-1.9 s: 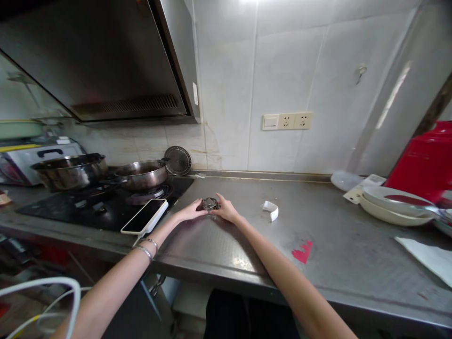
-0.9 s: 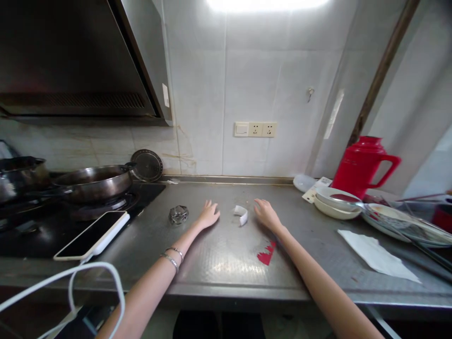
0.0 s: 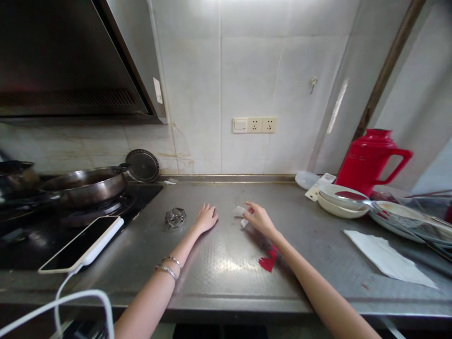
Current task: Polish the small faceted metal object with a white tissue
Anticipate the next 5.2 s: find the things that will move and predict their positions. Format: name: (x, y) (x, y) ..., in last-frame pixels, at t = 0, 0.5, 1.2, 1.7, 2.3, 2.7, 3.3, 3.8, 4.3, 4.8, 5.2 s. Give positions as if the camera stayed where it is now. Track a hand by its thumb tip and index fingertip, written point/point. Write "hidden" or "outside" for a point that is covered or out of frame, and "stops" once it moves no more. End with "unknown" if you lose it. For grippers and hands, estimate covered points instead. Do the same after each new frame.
small shiny faceted object: (175, 218) (175, 218) (175, 218) (175, 218) (175, 218) (173, 218) (172, 219) (191, 213) (239, 213) (244, 217) (244, 218)
small folded white tissue: (243, 216) (236, 211) (235, 218) (178, 230) (175, 227) (175, 226) (173, 225) (193, 219) (238, 219) (243, 223) (243, 224)
left hand: (218, 215)/(217, 209) (233, 206)/(234, 212) (232, 219)/(232, 208) (169, 231)/(172, 224) unknown
right hand: (245, 213)/(244, 204) (242, 212)/(236, 202) (243, 220)/(235, 209) (192, 224)/(187, 217) (188, 221)/(186, 212) (184, 228)/(182, 208) (180, 228)/(178, 210) (198, 222)/(197, 205) (244, 222)/(243, 205) (249, 225)/(248, 208) (249, 227)/(247, 209)

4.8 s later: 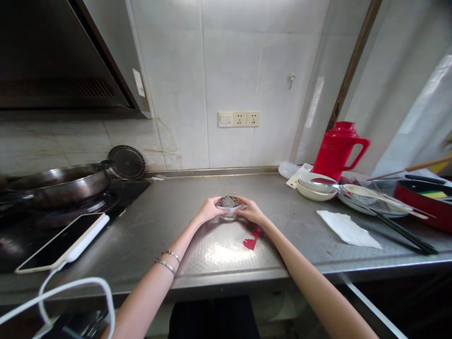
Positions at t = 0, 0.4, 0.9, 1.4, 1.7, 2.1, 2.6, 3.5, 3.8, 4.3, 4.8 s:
small folded white tissue: (229, 211) (229, 212) (228, 213) (230, 214) (230, 215) (229, 212) (229, 201) (229, 200) (227, 197) (230, 204) (236, 211)
left hand: (229, 215)/(228, 200) (229, 216)/(229, 201) (229, 217)/(228, 202) (227, 217)/(225, 200) (227, 218)/(221, 197) (220, 208)/(214, 190) (226, 199)/(223, 194) (227, 201)/(223, 188) (226, 199)/(222, 188) (232, 217)/(221, 192) (231, 218)/(226, 200)
right hand: (234, 213)/(233, 197) (234, 214)/(232, 199) (234, 215)/(232, 200) (240, 210)/(239, 204) (240, 210)/(239, 209) (239, 201)/(239, 203) (237, 196)/(238, 198) (234, 200)/(233, 194) (232, 196)/(232, 198) (233, 204)/(230, 207) (241, 213)/(227, 212)

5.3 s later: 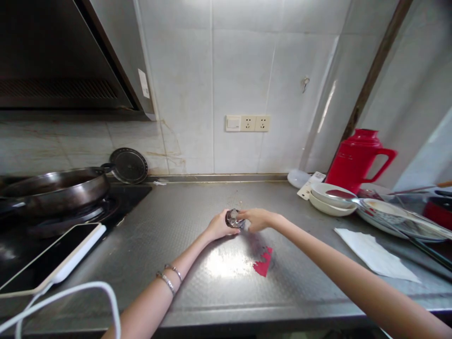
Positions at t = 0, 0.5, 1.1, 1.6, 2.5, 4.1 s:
right hand: (248, 229)/(237, 226) (244, 229)/(235, 225) (240, 230)/(236, 225) (238, 231)/(235, 225) (239, 232)/(232, 231) (242, 227)/(236, 232)

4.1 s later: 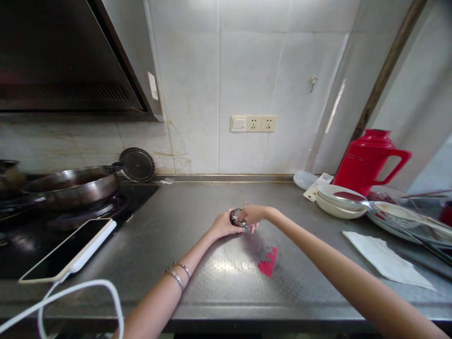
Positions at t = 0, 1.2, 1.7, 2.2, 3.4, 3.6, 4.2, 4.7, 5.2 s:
small shiny faceted object: (239, 218) (239, 218) (238, 218) hidden (238, 211) (240, 210) (240, 207) (238, 209) (236, 207)
small folded white tissue: (251, 227) (245, 224) (246, 213) (247, 203) (245, 204) (248, 200) (248, 196) (247, 198) (241, 205)
right hand: (247, 226)/(241, 231) (249, 227)/(240, 224) (246, 226)/(246, 229) (250, 206)/(252, 211) (245, 209)/(241, 205) (248, 206)/(244, 202) (247, 203)/(242, 197) (251, 205)/(245, 200) (245, 216)/(237, 213)

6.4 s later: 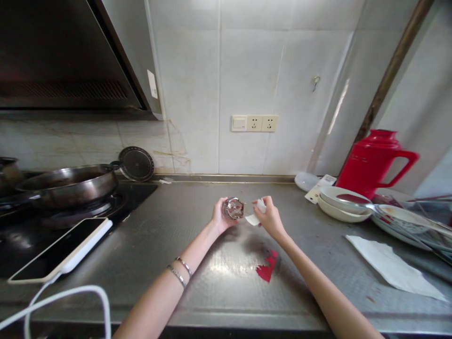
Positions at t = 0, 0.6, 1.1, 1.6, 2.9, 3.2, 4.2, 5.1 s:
small folded white tissue: (256, 213) (251, 211) (250, 212) (237, 209) (231, 211) (235, 212) (232, 211) (238, 216)
right hand: (254, 207)/(257, 204) (249, 216)/(248, 218) (259, 207)/(251, 209) (249, 213)/(241, 211) (237, 231)/(225, 215) (235, 219)/(229, 215) (245, 221)/(230, 215) (246, 224)/(239, 225)

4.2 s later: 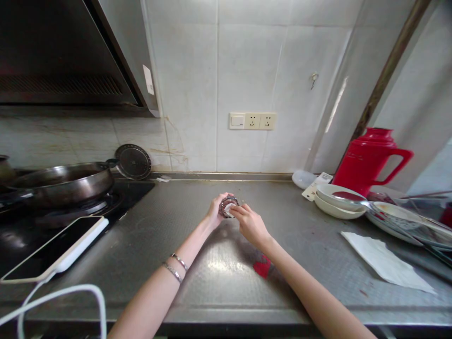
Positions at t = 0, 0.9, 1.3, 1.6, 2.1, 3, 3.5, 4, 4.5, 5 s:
small shiny faceted object: (229, 207) (235, 211) (233, 211) (232, 206) (236, 210) (232, 208) (235, 205) (228, 216) (234, 206) (235, 203)
small folded white tissue: (229, 209) (235, 214) (233, 213) (229, 212) (236, 213) (230, 211) (231, 209) (229, 220) (229, 212) (233, 208)
left hand: (227, 194)/(232, 196) (227, 193)/(238, 204) (231, 197)/(239, 204) (225, 194)/(236, 201) (227, 194)/(239, 200) (228, 196)/(231, 200) (226, 194)/(238, 199) (232, 199)/(234, 210) (227, 193)/(236, 198) (227, 191)/(238, 199)
right hand: (242, 219)/(228, 213) (243, 221)/(236, 223) (244, 219)/(235, 220) (233, 222)/(227, 217) (243, 221)/(236, 219) (239, 222)/(229, 216) (235, 216)/(229, 214) (238, 226)/(231, 224) (230, 219)/(225, 214) (241, 217)/(233, 214)

